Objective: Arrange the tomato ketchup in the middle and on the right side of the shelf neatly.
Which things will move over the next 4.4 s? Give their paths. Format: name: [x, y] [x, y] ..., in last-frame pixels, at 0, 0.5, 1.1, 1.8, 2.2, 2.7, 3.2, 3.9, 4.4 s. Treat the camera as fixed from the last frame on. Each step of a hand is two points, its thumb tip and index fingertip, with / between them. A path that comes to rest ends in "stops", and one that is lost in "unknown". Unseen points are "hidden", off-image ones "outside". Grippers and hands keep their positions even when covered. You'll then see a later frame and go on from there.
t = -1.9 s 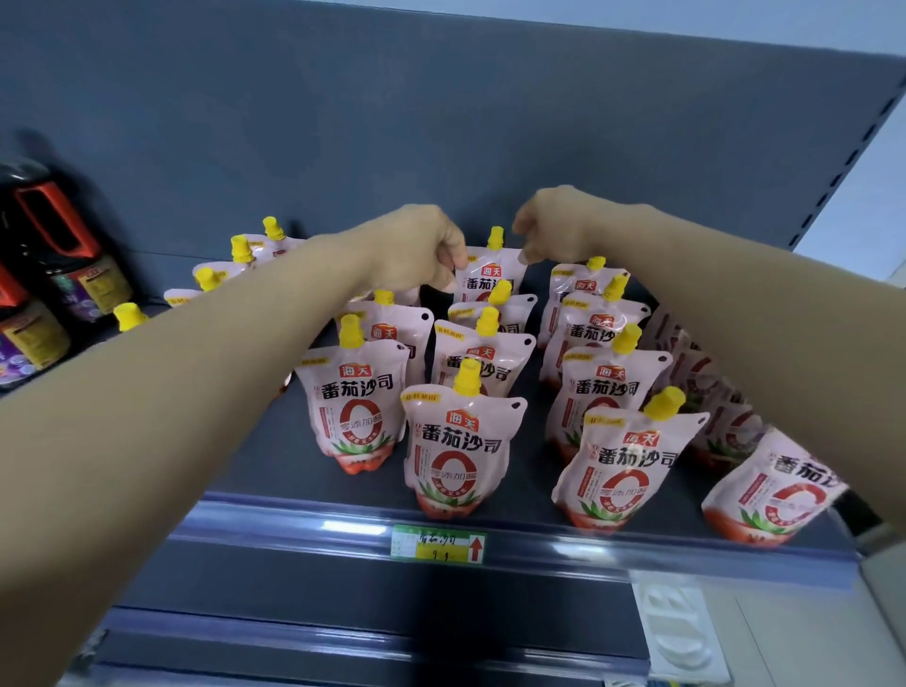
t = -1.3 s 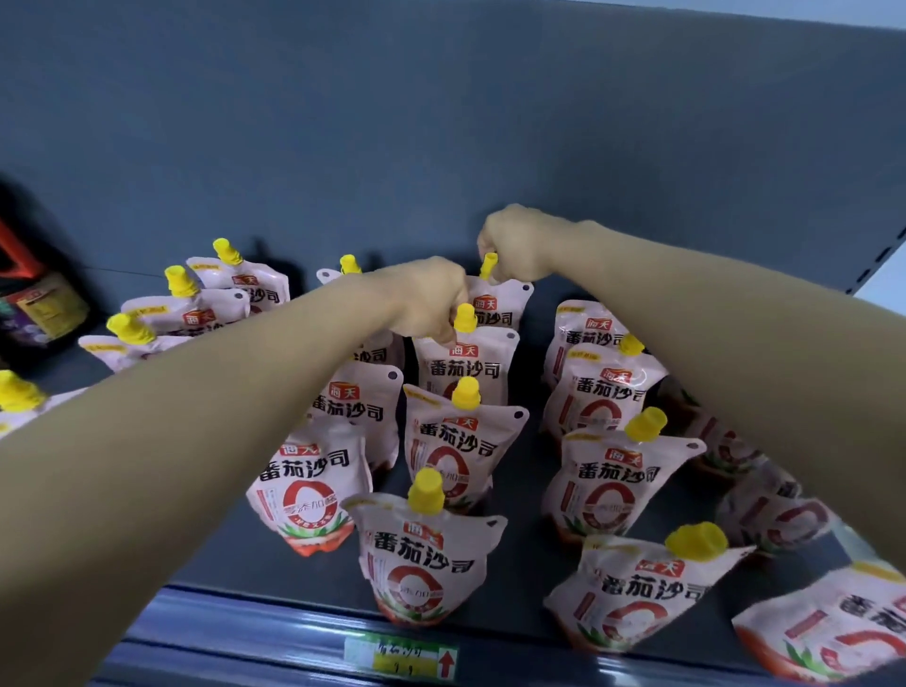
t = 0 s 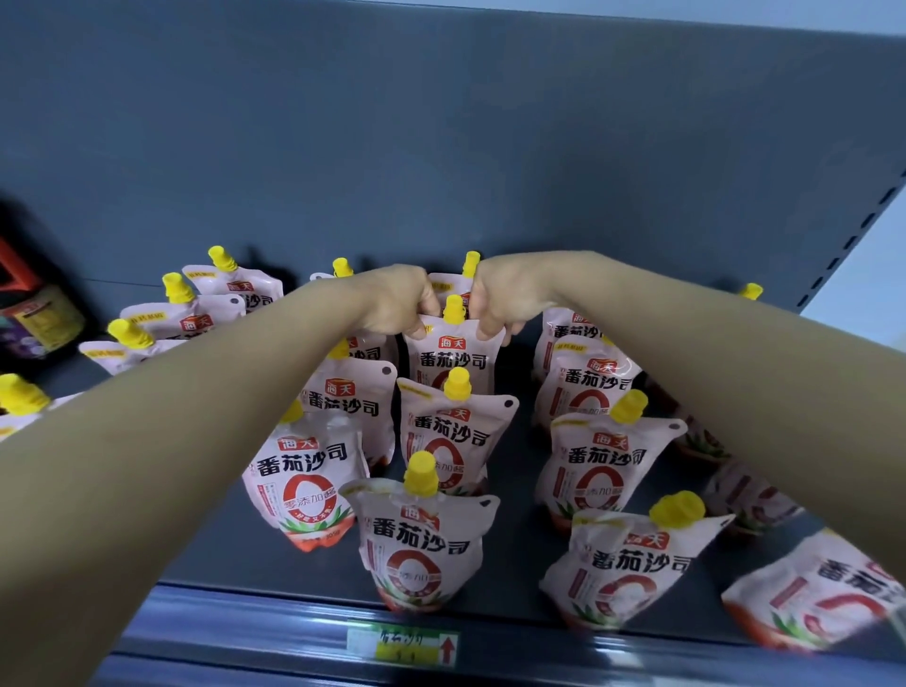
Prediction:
pink ketchup pouch with red corner: [333, 278] [333, 278] [334, 292] stops
pink ketchup pouch: [368, 347] [368, 347] [322, 342] [310, 349] [308, 345] [298, 352] [280, 340] stops
pink ketchup pouch: [351, 398] [351, 398] [351, 398] [351, 398] [351, 398] [351, 398] [354, 376] [304, 393] [286, 400]
pink ketchup pouch: [304, 479] [304, 479] [304, 479] [304, 479] [304, 479] [304, 479] [303, 480] [259, 516] [247, 517]
left hand: [421, 335]/[414, 337] [311, 281]/[336, 270] [311, 342]/[274, 320] [299, 341]/[259, 324] [298, 342]/[264, 328] [281, 324]/[289, 314] [219, 458]/[279, 440] [214, 475]/[218, 478] [204, 484]/[198, 488]
right hand: [480, 335]/[491, 336] [416, 265]/[420, 270] [364, 300]/[378, 293] [361, 283]/[374, 286] [363, 266]/[370, 272] [355, 334]/[343, 331] [324, 363]/[317, 352] [275, 367]/[274, 357] [321, 356]/[308, 334]

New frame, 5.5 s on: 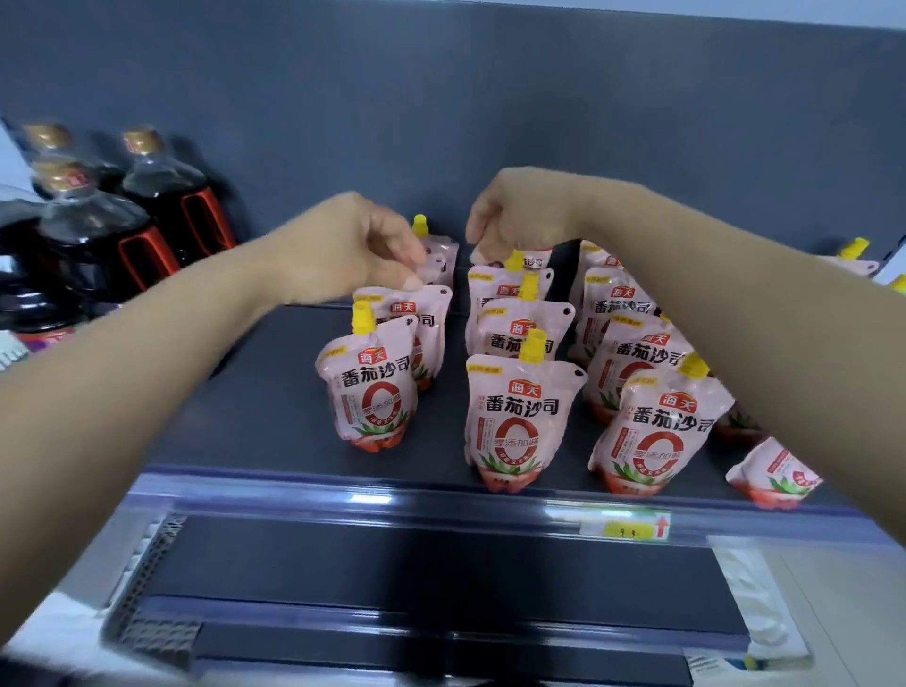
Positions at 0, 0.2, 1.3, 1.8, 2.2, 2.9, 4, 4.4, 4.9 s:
pink ketchup pouch: [372, 384] [375, 386] [358, 410] stops
pink ketchup pouch: [413, 323] [413, 323] [360, 317] [368, 322] [368, 322] [368, 322] [368, 322] [357, 323] [366, 317]
pink ketchup pouch: [406, 275] [406, 275] [406, 275] [406, 275] [406, 275] [387, 285] [376, 273] stops
pink ketchup pouch: [436, 256] [436, 256] [436, 256] [436, 256] [436, 256] [408, 248] [391, 246] stops
left hand: [422, 289]/[425, 272] [373, 348]/[363, 321] [329, 376]/[328, 370] [309, 320]/[312, 328] [369, 263]/[369, 250] [375, 274]/[372, 273] [357, 249]/[363, 242] [304, 291]/[320, 293] [318, 374]/[337, 374]
right hand: [486, 251]/[471, 249] [435, 280]/[438, 262] [364, 301]/[383, 300] [419, 261]/[400, 260] [443, 227]/[457, 214] [397, 235]/[416, 232] [418, 233]/[426, 233] [375, 307]/[386, 300] [366, 308]/[396, 299]

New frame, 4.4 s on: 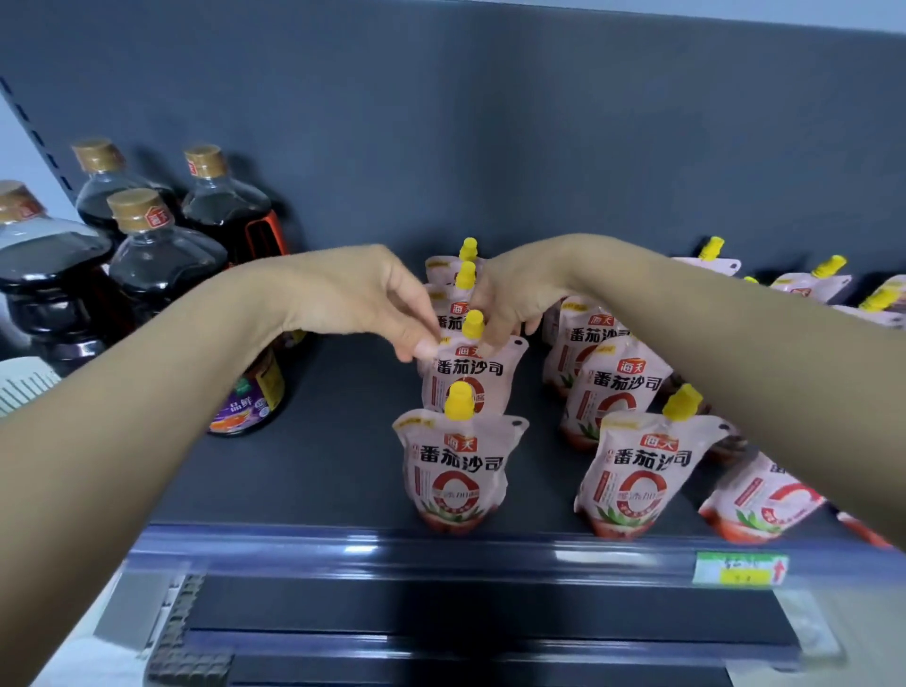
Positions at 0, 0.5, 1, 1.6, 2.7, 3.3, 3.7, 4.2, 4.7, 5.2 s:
pink ketchup pouch: [587, 330] [587, 330] [587, 330] [587, 330] [587, 330] [617, 318] [625, 318] [626, 319] [602, 326] [599, 322]
pink ketchup pouch: [617, 380] [617, 380] [617, 380] [617, 380] [642, 367] [638, 369] [630, 371] stops
pink ketchup pouch: [457, 469] [462, 470] [464, 469] [487, 474] stops
pink ketchup pouch: [471, 373] [469, 360] [517, 386] stops
left hand: [444, 353]/[443, 346] [437, 434]/[451, 430] [440, 431]/[459, 418] [469, 414]/[480, 399] [618, 435]/[611, 434] [610, 354]/[604, 338] [592, 351]/[592, 352] [607, 289]/[603, 293] [582, 306]/[588, 310] [577, 300]/[588, 296]
right hand: [476, 349]/[486, 340] [464, 349]/[488, 335] [503, 326]/[495, 295] [611, 306]/[597, 293] [649, 333]/[662, 341] [635, 309]/[623, 301] [624, 313]/[619, 309] [662, 258]/[651, 262] [599, 271]/[613, 279] [593, 271]/[607, 276]

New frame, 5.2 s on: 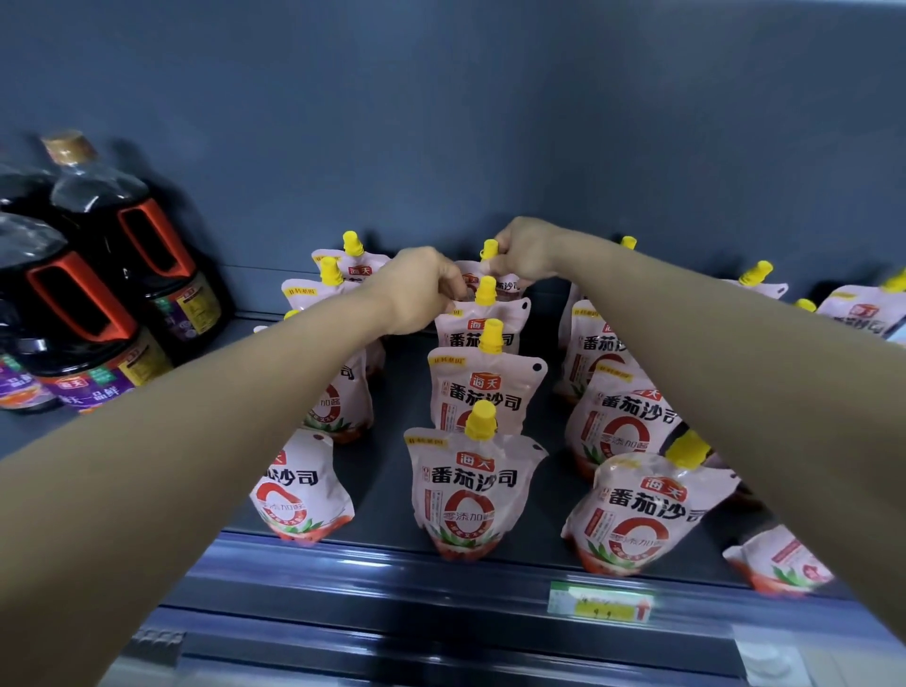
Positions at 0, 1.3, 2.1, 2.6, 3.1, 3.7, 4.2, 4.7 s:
pink ketchup pouch: [623, 414] [665, 405] [686, 409] [702, 411] stops
pink ketchup pouch: [780, 561] [780, 561] [780, 561] [831, 532] [819, 531] [835, 536] stops
pink ketchup pouch: hidden [801, 434] [801, 434] [801, 434] [826, 422] [823, 432] stops
pink ketchup pouch: hidden hidden [770, 353] [770, 353] [770, 353] [810, 356] [854, 368] hidden
left hand: [448, 301]/[465, 297] [633, 469]/[637, 458] [804, 427]/[819, 413] [865, 502]/[894, 530] [888, 511]/[870, 509] [800, 404]/[803, 393] [800, 381]/[813, 379] outside
right hand: [485, 270]/[508, 276] [656, 386]/[640, 373] [857, 360]/[832, 337] [861, 408]/[834, 384] [883, 418]/[846, 407] [821, 338]/[799, 332] [851, 321]/[820, 313] outside

